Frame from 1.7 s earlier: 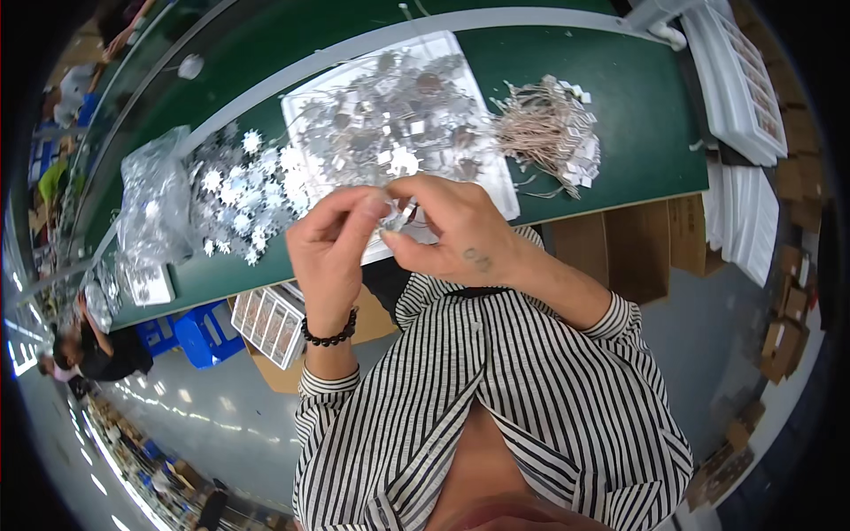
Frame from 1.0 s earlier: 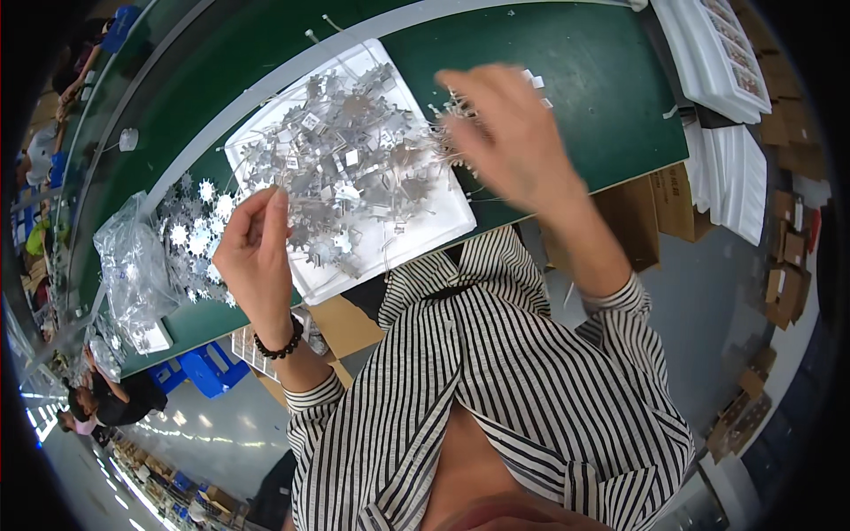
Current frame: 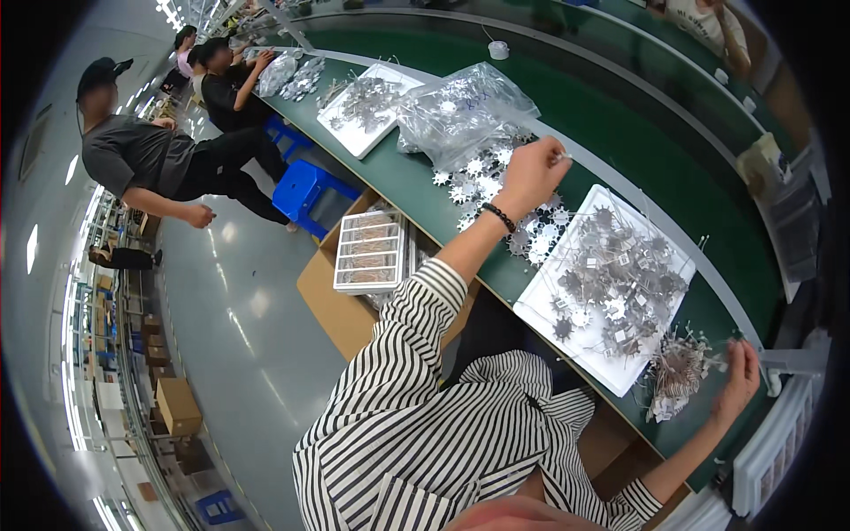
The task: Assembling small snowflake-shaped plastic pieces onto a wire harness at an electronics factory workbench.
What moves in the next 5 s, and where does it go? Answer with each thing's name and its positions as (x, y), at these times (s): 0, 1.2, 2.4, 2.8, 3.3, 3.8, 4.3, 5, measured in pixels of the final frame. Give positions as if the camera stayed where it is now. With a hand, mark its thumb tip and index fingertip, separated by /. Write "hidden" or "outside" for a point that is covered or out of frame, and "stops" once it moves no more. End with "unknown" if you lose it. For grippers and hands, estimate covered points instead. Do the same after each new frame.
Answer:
silver snowflake piece: (563, 155) (633, 276) (625, 269) (624, 278) (626, 311) hidden hidden hidden
thin wires with white connectors: (728, 350) (647, 283) (623, 280) (625, 283) (637, 301) (646, 316) (629, 282) (605, 277)
silver snowflake piece: hidden hidden hidden hidden hidden hidden (590, 209) (597, 247)
left hand: (563, 165)/(557, 160) (631, 290)/(634, 262) (611, 273)/(621, 256) (604, 276)/(614, 263) (625, 292)/(631, 277) (536, 165)/(520, 150) (588, 221)/(587, 200) (583, 259)/(591, 235)
right hand: (732, 350)/(733, 342) (646, 308)/(651, 309) (637, 280)/(630, 285) (636, 291)/(628, 278) (619, 329)/(632, 308) (642, 332)/(644, 316) (629, 298)/(629, 300) (608, 293)/(610, 300)

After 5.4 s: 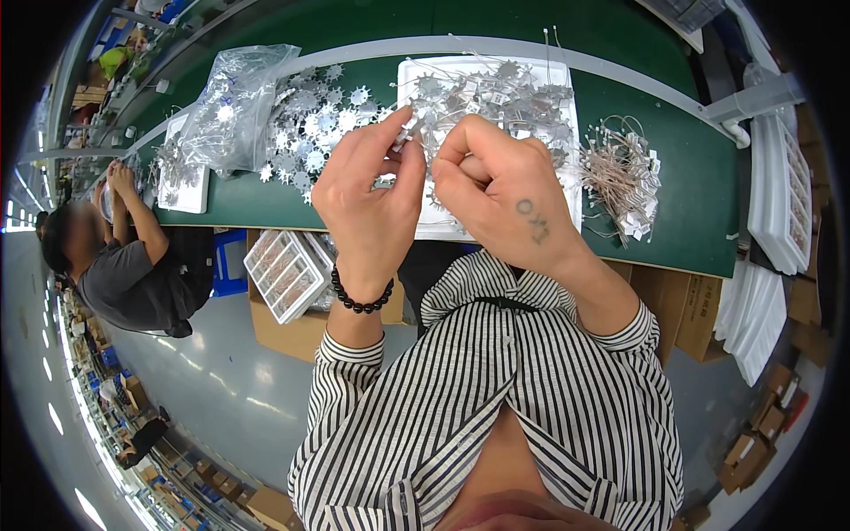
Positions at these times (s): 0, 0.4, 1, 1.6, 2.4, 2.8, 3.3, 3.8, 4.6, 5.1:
thin wires with white connectors: (428, 146) (424, 138) (484, 154) hidden hidden hidden hidden hidden hidden hidden
silver snowflake piece: (410, 133) (418, 137) (481, 154) hidden hidden hidden hidden hidden hidden hidden
thin wires with white connectors: hidden hidden hidden hidden (680, 144) (651, 134) (501, 125) (492, 102) (476, 113) (459, 130)
silver snowflake piece: hidden hidden hidden hidden hidden hidden (411, 95) (439, 128) (450, 123) (446, 131)
left hand: (411, 149)/(407, 118) (413, 165)/(410, 117) (455, 178)/(468, 151) (441, 116)/(438, 99) (340, 101)/(326, 91) (357, 100)/(345, 87) (414, 101)/(391, 85) (454, 138)/(415, 116) (454, 141)/(419, 131) (448, 150)/(426, 137)
right hand: (442, 176)/(450, 182) (441, 149)/(430, 148) (486, 167)/(475, 134) (537, 178)/(551, 126) (699, 125)/(690, 109) (665, 125)/(653, 108) (517, 127)/(505, 129) (504, 122)/(506, 103) (482, 137)/(482, 115) (473, 150)/(459, 133)

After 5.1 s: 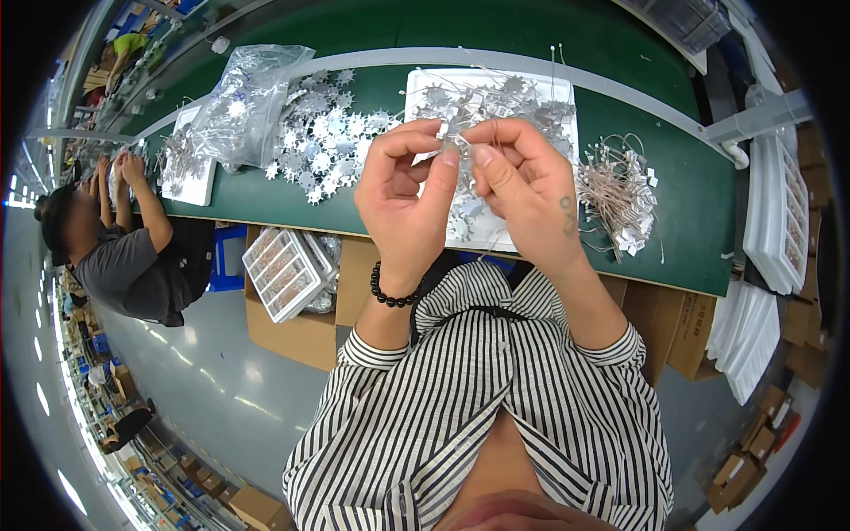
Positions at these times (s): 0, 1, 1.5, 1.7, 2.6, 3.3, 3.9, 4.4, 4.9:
thin wires with white connectors: (464, 141) (497, 134) (505, 150) (485, 180) (467, 179) (415, 178) (442, 172) (475, 189) hidden
silver snowflake piece: (452, 141) (489, 116) hidden hidden hidden hidden hidden hidden hidden
silver snowflake piece: hidden hidden hidden hidden (380, 145) (398, 174) (437, 168) (471, 188) hidden
left hand: (452, 160)/(432, 145) (481, 124)/(477, 103) (510, 113)/(504, 98) (434, 104)/(426, 90) (381, 160)/(374, 139) (392, 195)/(386, 157) (422, 194)/(427, 166) (427, 184)/(428, 166) (395, 134)/(388, 128)
right hand: (476, 161)/(464, 144) (528, 141)/(520, 101) (499, 166)/(498, 156) (482, 192)/(486, 181) (475, 183)/(472, 187) (435, 190)/(430, 183) (443, 204)/(425, 145) (477, 213)/(468, 173) (498, 213)/(505, 170)

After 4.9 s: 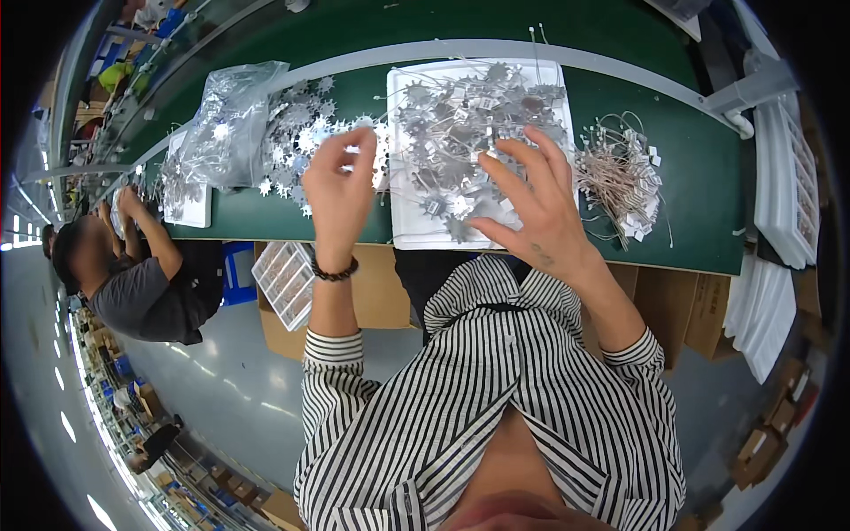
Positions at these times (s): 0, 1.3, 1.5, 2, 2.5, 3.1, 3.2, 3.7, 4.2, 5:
silver snowflake piece: hidden (514, 131) (506, 151) (486, 176) (491, 203) (472, 188) (472, 189) (468, 191) (516, 222) hidden
thin wire with white connector: hidden (538, 125) (522, 129) (501, 143) (493, 162) (495, 167) (495, 168) (482, 182) (517, 227) hidden
left hand: (374, 140)/(368, 134) (511, 163)/(500, 102) (507, 185)/(495, 121) (483, 213)/(477, 142) (480, 234)/(491, 160) (466, 229)/(473, 157) (469, 229)/(474, 158) (471, 230)/(471, 165) (491, 244)/(501, 202) (417, 170)/(407, 151)
right hand: (489, 209)/(490, 164) (553, 131)/(550, 116) (528, 144)/(530, 126) (514, 162)/(511, 145) (510, 168)/(505, 154) (527, 188)/(514, 177) (529, 186)/(514, 175) (514, 197)/(494, 187) (502, 260)/(495, 206) (616, 113)/(613, 102)

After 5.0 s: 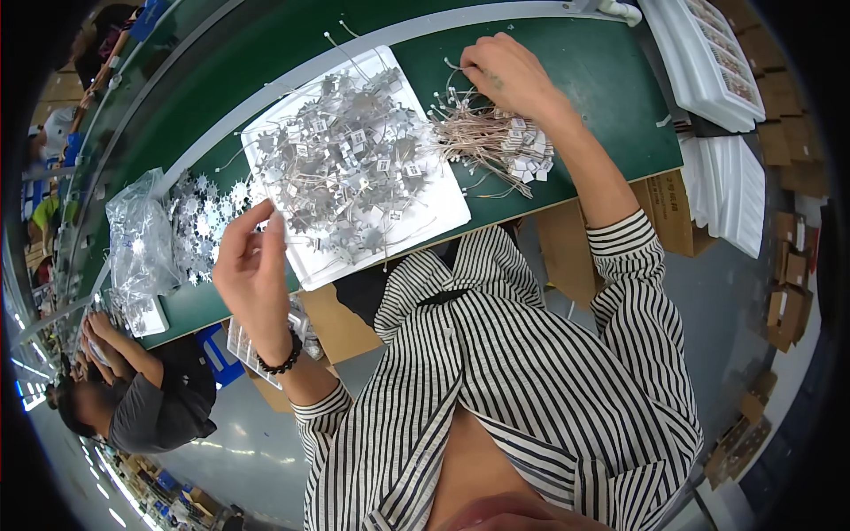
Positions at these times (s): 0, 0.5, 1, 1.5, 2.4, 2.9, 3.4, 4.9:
thin wires with white connectors: (458, 69) (512, 28) (467, 56) (294, 199) (301, 199) (431, 107) (323, 129) (299, 191)
silver snowflake piece: hidden hidden hidden (266, 191) (291, 198) (246, 152) hidden (285, 197)
left hand: (283, 225)/(271, 211) (224, 231)/(209, 226) (241, 202)/(228, 185) (269, 213)/(250, 179) (301, 221)/(281, 176) (252, 166)/(236, 145) (255, 121)/(249, 114) (275, 206)/(268, 196)
right hand: (471, 65)/(465, 55) outside (423, 18)/(402, 12) (294, 213)/(293, 209) (319, 197)/(317, 198) (387, 86)/(363, 83) (355, 128)/(355, 117) (311, 183)/(303, 183)

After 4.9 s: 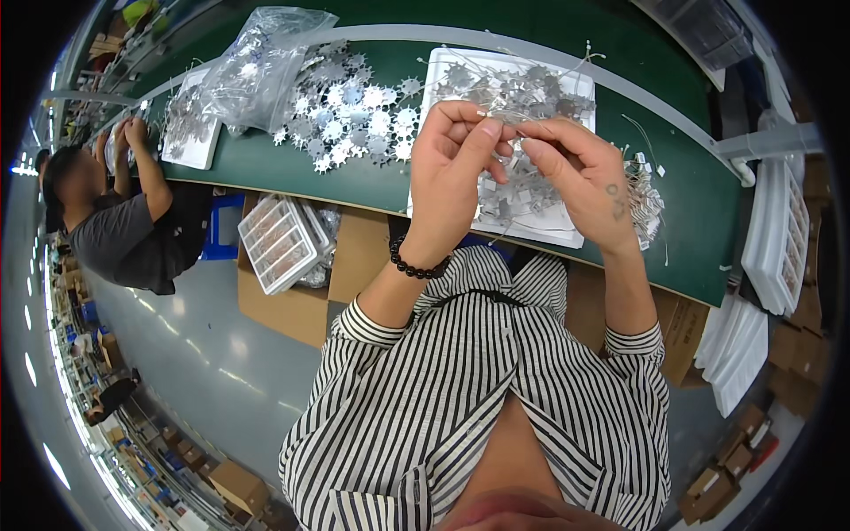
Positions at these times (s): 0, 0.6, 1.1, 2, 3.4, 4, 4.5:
thin wires with white connectors: (519, 131) (571, 116) (506, 116) (477, 120) (548, 103) (583, 125) (481, 110)
silver snowflake piece: hidden (343, 117) (369, 91) (447, 128) (534, 102) hidden hidden
left hand: (491, 126)/(486, 112) (360, 121)/(343, 106) (381, 98)/(374, 84) (448, 135)/(417, 116) (510, 101)/(502, 101) (488, 82)/(468, 75) (392, 89)/(434, 76)
right hand: (537, 135)/(523, 129) (579, 133)/(567, 123) (526, 139)/(518, 128) (482, 135)/(480, 140) (560, 131)/(558, 99) (571, 138)/(565, 121) (489, 121)/(488, 110)

